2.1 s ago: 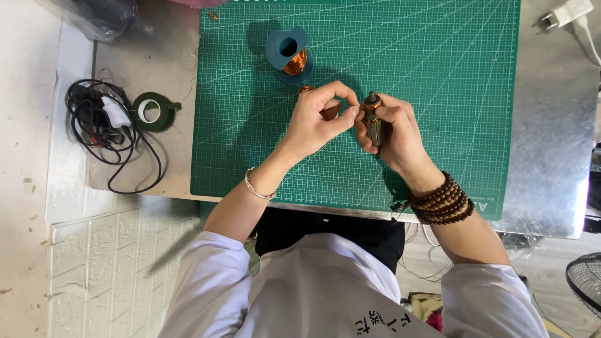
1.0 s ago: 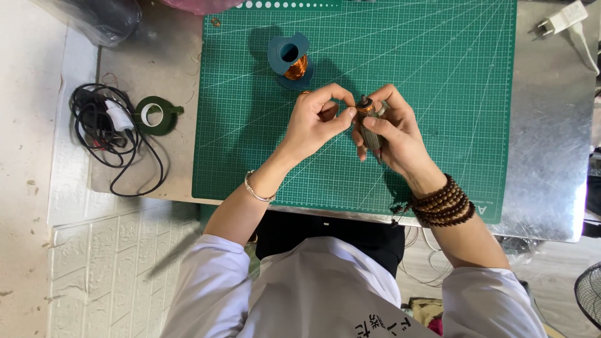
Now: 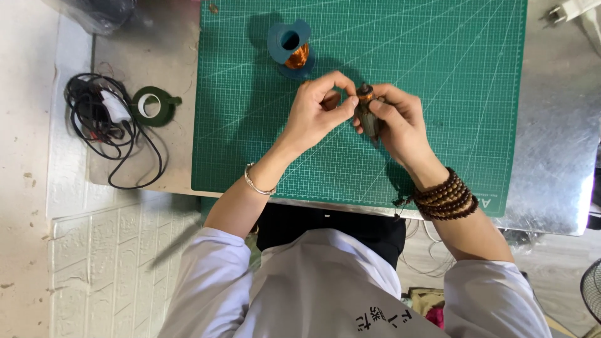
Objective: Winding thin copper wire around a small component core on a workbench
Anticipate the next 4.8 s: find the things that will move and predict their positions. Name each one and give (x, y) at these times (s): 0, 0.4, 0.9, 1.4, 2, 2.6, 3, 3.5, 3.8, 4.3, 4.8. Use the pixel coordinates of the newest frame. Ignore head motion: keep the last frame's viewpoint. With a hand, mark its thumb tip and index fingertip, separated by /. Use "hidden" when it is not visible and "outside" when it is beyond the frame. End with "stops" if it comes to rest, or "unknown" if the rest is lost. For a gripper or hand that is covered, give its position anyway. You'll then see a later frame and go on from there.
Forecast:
left hand: (353, 103)/(357, 100) (357, 106)/(361, 103) (358, 106)/(366, 103) (361, 103)/(366, 101) (358, 104)/(360, 102) (360, 104)/(359, 103) (359, 103)/(358, 102) (363, 106)/(361, 107) (365, 106)/(363, 107) (360, 106)/(365, 105) (358, 108)/(364, 105)
right hand: (368, 104)/(356, 99) (368, 108)/(352, 104) (375, 108)/(356, 106) (375, 107)/(355, 105) (364, 110)/(348, 109) (366, 108)/(363, 96) (365, 107)/(359, 102) (368, 105)/(355, 103) (369, 105)/(357, 104) (371, 105)/(357, 103) (373, 108)/(361, 107)

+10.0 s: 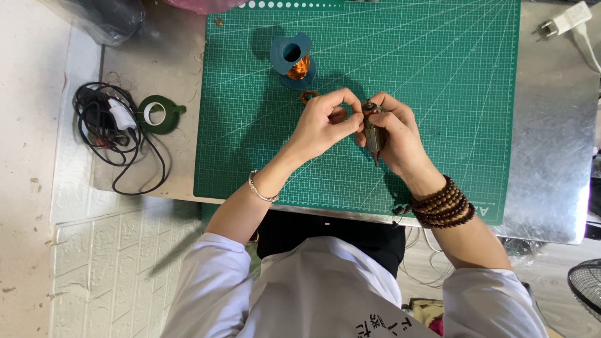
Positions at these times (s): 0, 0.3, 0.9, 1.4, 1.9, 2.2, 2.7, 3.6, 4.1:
right hand: (370, 117)/(363, 117) (370, 117)/(363, 117) (369, 118)/(364, 116) (371, 118)/(366, 109) (362, 126)/(368, 99) (362, 121)/(367, 100) (359, 117)/(360, 101) (363, 116)/(363, 103) (366, 119)/(363, 106)

